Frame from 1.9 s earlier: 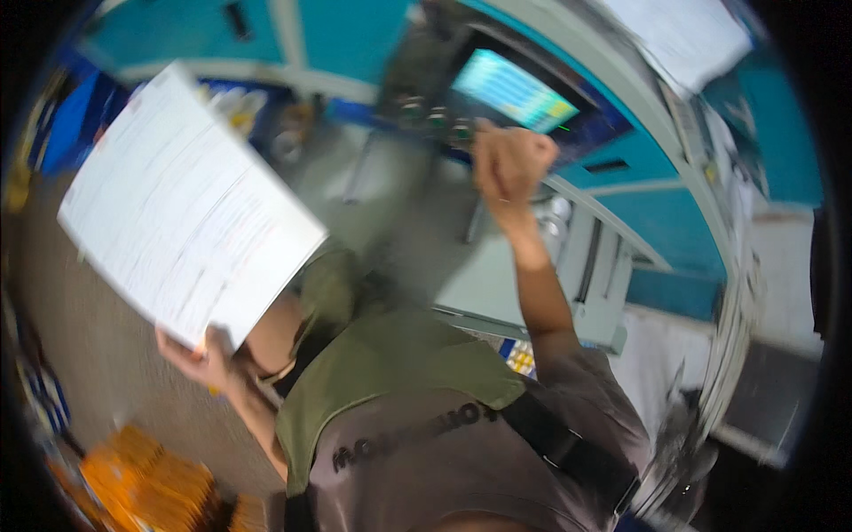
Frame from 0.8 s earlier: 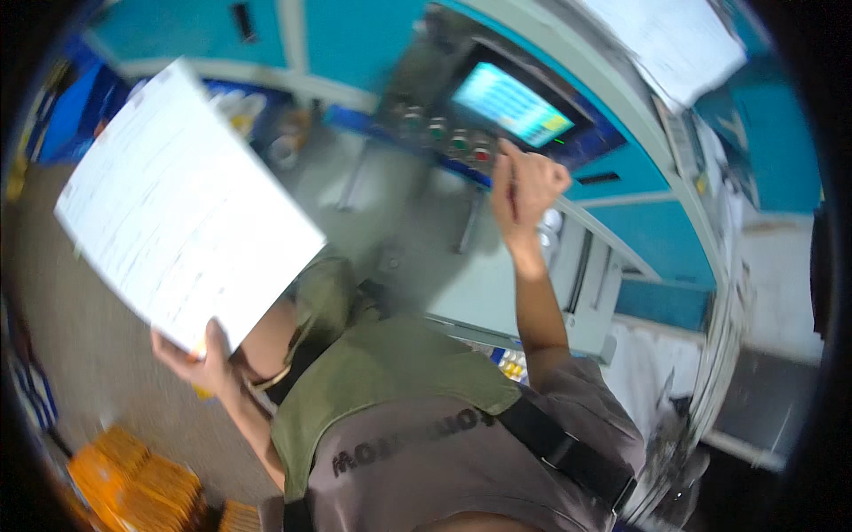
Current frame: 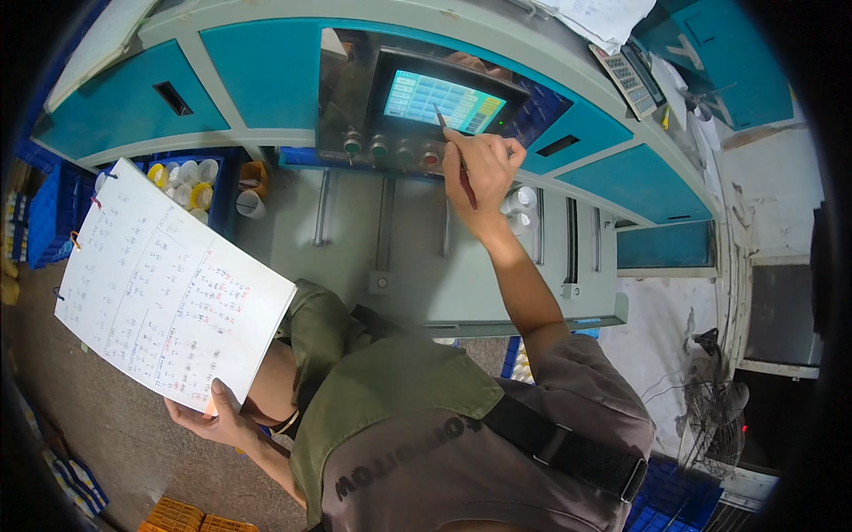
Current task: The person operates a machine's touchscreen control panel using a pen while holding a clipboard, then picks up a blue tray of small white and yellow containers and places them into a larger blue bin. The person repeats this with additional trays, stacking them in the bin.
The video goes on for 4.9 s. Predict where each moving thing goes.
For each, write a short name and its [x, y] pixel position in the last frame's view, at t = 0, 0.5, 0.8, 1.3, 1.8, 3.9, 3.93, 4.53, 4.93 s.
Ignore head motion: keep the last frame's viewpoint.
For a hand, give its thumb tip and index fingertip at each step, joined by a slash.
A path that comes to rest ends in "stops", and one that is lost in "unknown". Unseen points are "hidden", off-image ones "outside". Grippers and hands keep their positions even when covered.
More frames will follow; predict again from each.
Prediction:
red pen: [461, 168] [473, 165] [462, 178] [462, 167] [476, 175] [502, 179] [502, 181] [473, 182] [440, 155]
right hand: [451, 145]/[449, 133] [467, 146]/[463, 135] [455, 159]/[453, 147] [454, 150]/[452, 139] [469, 152]/[467, 141] [498, 156]/[496, 143] [498, 157]/[495, 144] [466, 162]/[465, 152] [432, 142]/[431, 129]

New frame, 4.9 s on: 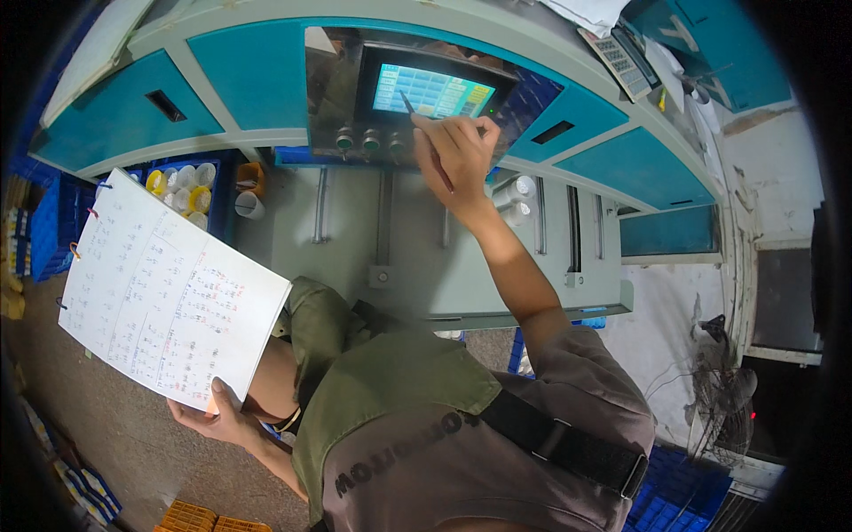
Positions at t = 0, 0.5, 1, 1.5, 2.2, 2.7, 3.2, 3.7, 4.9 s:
ring-bound paper notebook: [169, 290] [169, 290] [170, 291] [169, 292] [192, 286] [167, 9] [70, 97] hidden hidden
red pen: [430, 146] [447, 159] [457, 165] [494, 165] [502, 167] [496, 188] hidden hidden hidden
left hand: [209, 380]/[170, 387] [210, 379]/[172, 386] [210, 379]/[171, 387] [207, 381]/[169, 385] [202, 383]/[160, 376] [117, 57]/[100, 70] [196, 314]/[184, 294] [218, 433]/[195, 426] outside/[241, 529]
right hand: [422, 133]/[419, 121] [440, 137]/[435, 128] [449, 143]/[446, 132] [490, 147]/[488, 133] [498, 149]/[499, 134] [484, 168]/[491, 167] unknown

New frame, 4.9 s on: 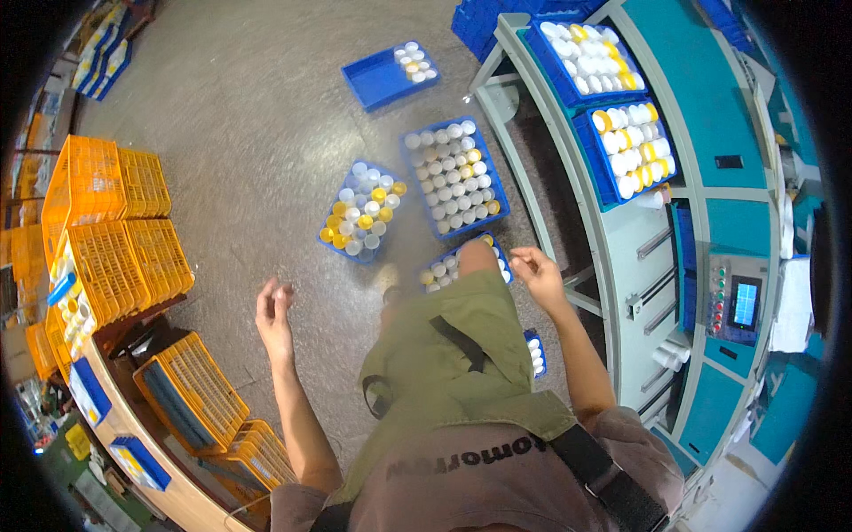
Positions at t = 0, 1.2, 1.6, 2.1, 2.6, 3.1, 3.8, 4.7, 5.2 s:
pair of clear cups of white pellets: hidden [556, 42] [548, 53] [508, 9] [379, 64] [393, 60] stops
pair of clear cups of white pellets: hidden [574, 80] [568, 93] [550, 48] [396, 79] [405, 78] stops
pair of cups, one yellow and one clear: hidden [605, 135] [605, 135] [605, 135] hidden hidden [605, 138] [406, 62] [371, 76]
pair of clear cups of white pellets: hidden [622, 178] [622, 178] [622, 178] hidden hidden [616, 197] [441, 96] [389, 88]
left hand: [280, 297]/[275, 284] [430, 54]/[426, 55] [547, 56]/[541, 55] [505, 17]/[498, 13] [377, 66]/[372, 65] [391, 61]/[388, 62] [608, 150]/[595, 145] [401, 65]/[398, 64] [372, 76]/[367, 76]
right hand: [513, 264]/[513, 255] [575, 99]/[576, 103] [568, 92]/[568, 105] [548, 57]/[550, 68] [396, 79]/[396, 86] [404, 84]/[404, 89] [612, 196]/[615, 211] [441, 109]/[441, 119] [387, 92]/[386, 98]

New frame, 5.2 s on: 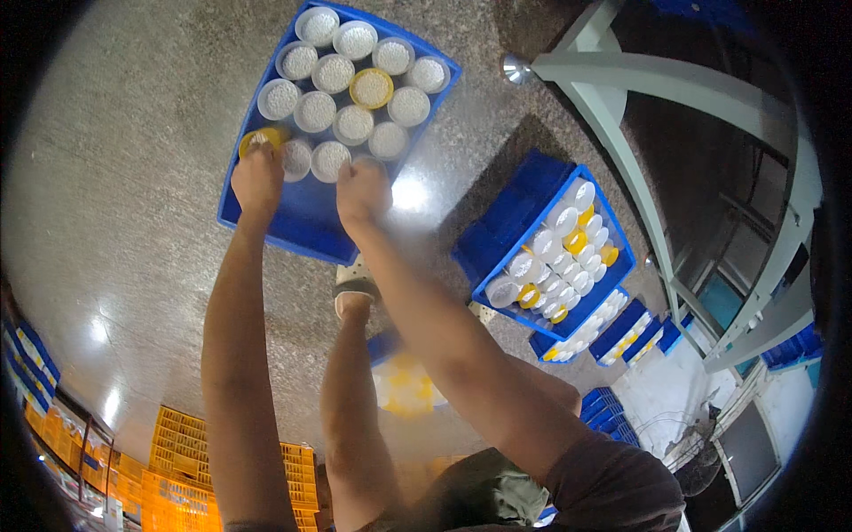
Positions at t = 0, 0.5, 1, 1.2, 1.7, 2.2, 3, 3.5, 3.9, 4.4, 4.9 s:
large bunch of clear cups with one yellow cup: hidden hidden hidden hidden hidden [756, 465] [541, 282] [540, 271] [535, 266] stops
left hand: [280, 148]/[268, 155] [476, 350]/[465, 342] unknown
right hand: [343, 164]/[352, 174] [559, 354]/[563, 342] unknown

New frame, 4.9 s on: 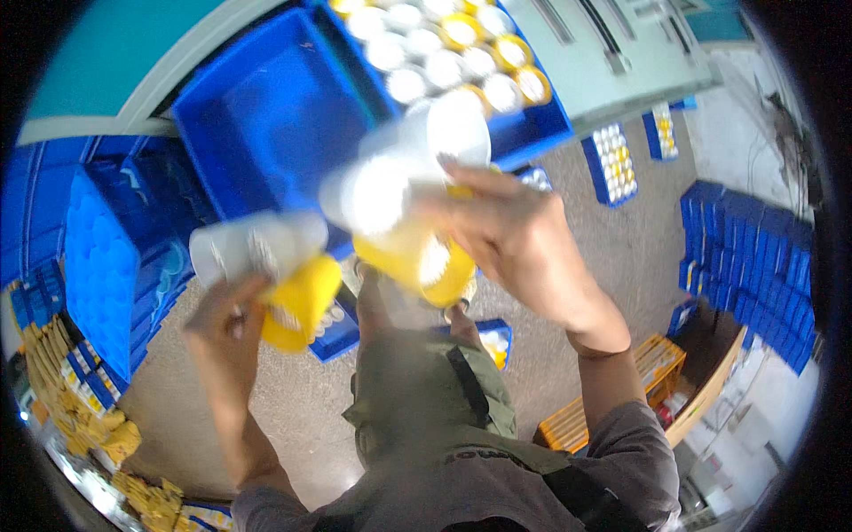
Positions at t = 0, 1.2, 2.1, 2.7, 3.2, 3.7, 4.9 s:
bunch of clear and yellow cups: [266, 273] [387, 235] hidden hidden hidden hidden hidden
bunch of two yellow and two clear cups: [415, 199] [426, 219] hidden hidden hidden hidden hidden
bunch of two yellow and two clear cups: hidden hidden [463, 2] [477, 7] [533, 237] [468, 208] hidden
bunch of two yellow and two clear cups: [502, 73] hidden [506, 69] [528, 83] [550, 290] [486, 253] [523, 231]
left hand: [257, 306]/[258, 281] [390, 241]/[386, 230] [441, 34]/[481, 19] [475, 14]/[486, 10] [508, 245]/[531, 241] [463, 217]/[470, 214] [495, 255]/[504, 242]
right hand: [445, 225]/[423, 206] [423, 227]/[420, 225] [518, 96]/[515, 66] [531, 101]/[525, 97] [550, 308]/[545, 295] [478, 260]/[480, 255] [526, 246]/[529, 235]

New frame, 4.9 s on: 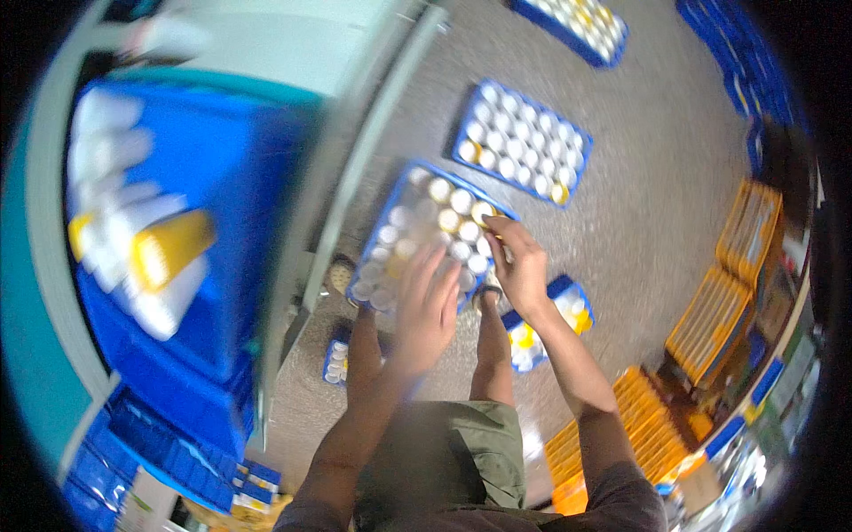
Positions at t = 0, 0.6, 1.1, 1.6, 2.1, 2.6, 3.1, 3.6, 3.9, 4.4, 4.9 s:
pair of clear cups of white pellets: [106, 133] [152, 88] [141, 77] [65, 93] [482, 204] [436, 187] [426, 189] hidden hidden hidden hidden
bunch of four clear cups: hidden [111, 224] [111, 224] [111, 224] [111, 224] [111, 224] [111, 224] [111, 224] [111, 224] [135, 193] [149, 376]
bunch of three clear cups and one yellow: [160, 259] [160, 259] [160, 259] [160, 259] [160, 259] [160, 259] [160, 259] [160, 259] [158, 255] [194, 228] [431, 391]
left hand: [444, 290]/[446, 267] [316, 266]/[257, 215] [321, 260]/[265, 209] [305, 250]/[243, 207] [239, 265]/[165, 237] [237, 301]/[158, 252] [238, 301]/[165, 249] [237, 283]/[164, 270] [125, 288]/[102, 268] [132, 207]/[138, 193] [159, 419]/[131, 414]
right hand: [491, 240]/[486, 222] [128, 111]/[142, 92] [108, 120]/[120, 91] unknown

